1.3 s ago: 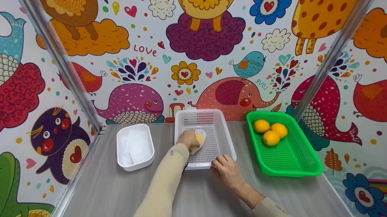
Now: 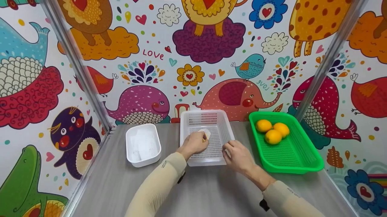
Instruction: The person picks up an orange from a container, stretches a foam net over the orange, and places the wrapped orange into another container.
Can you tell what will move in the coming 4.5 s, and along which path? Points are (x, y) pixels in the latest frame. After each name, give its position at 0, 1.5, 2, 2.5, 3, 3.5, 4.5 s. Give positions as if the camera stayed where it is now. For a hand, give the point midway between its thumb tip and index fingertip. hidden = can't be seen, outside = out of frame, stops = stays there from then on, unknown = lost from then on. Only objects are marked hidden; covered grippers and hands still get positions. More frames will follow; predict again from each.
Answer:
left hand: (207, 143) (250, 151) (257, 155) (266, 162) (269, 168) (272, 168) (273, 167)
right hand: (223, 153) (268, 139) (273, 140) (273, 139) (273, 138) (271, 138) (269, 145)

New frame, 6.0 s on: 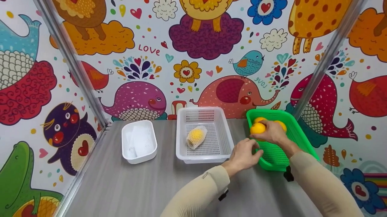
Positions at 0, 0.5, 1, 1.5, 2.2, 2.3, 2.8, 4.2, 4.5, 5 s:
orange: (258, 129) (248, 133) (234, 139) (219, 150) (207, 170) (206, 174) (204, 182) (203, 186) stops
left hand: (260, 153) (249, 146) (232, 144) (219, 153) (208, 174) (207, 177) (205, 186) (187, 175) (174, 161) (152, 148)
right hand: (254, 132) (245, 134) (230, 138) (215, 150) (205, 172) (204, 176) (203, 184) stops

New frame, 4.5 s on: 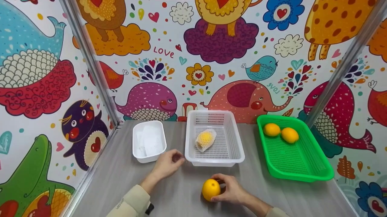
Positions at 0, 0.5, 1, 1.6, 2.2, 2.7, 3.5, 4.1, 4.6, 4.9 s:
white foam net: hidden hidden hidden hidden hidden hidden (151, 133) (153, 131) (157, 132) (162, 136)
left hand: (183, 162) (162, 148) (153, 144) (150, 148) (150, 151) (148, 149) (147, 143) (150, 141) (153, 142) (159, 145)

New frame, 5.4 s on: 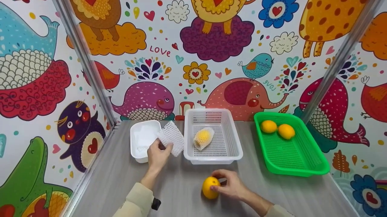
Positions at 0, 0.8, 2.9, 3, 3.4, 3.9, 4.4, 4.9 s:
orange: (211, 187) (198, 184) stops
white foam net: (172, 138) (195, 149) (215, 162) (212, 162) (206, 164) (199, 169) (197, 173) (197, 173)
left hand: (169, 145) (192, 156) (208, 163) (204, 162) (196, 159) (189, 164) (187, 169) (187, 174)
right hand: (210, 183) (207, 170) (209, 159) (208, 159) (209, 162) (207, 167) (206, 171) (206, 175)

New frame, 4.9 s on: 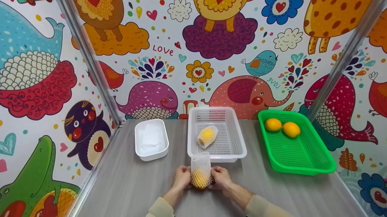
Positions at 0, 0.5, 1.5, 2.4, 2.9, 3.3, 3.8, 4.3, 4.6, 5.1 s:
orange: (201, 179) (202, 177) (204, 171) (202, 170) (202, 170) (204, 169) (209, 168) (212, 168) stops
white foam net: (201, 171) (202, 171) (204, 167) (202, 169) (202, 169) (204, 168) (208, 168) (211, 167) stops
left hand: (191, 172) (191, 171) (194, 168) (196, 168) (196, 169) (196, 170) (200, 168) (204, 163) (211, 166) (211, 165)
right hand: (210, 173) (211, 171) (212, 170) (210, 171) (209, 171) (209, 171) (208, 168) (213, 166) stops

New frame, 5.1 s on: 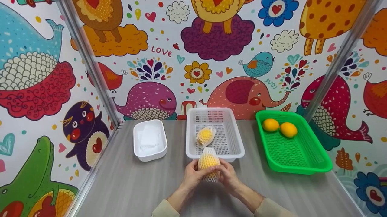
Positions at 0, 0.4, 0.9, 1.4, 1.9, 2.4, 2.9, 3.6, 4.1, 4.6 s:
orange: (209, 165) (210, 160) (207, 146) (209, 137) (215, 136) (218, 137) (220, 137) (221, 140) stops
white foam net: (209, 165) (210, 160) (207, 146) (212, 136) (217, 136) (221, 136) (223, 137) (225, 140) stops
left hand: (210, 165) (210, 162) (208, 148) (211, 139) (216, 140) (219, 141) (221, 141) (221, 144) (219, 144) (218, 142)
right hand: (212, 164) (213, 162) (216, 161) (222, 164) (225, 162) stops

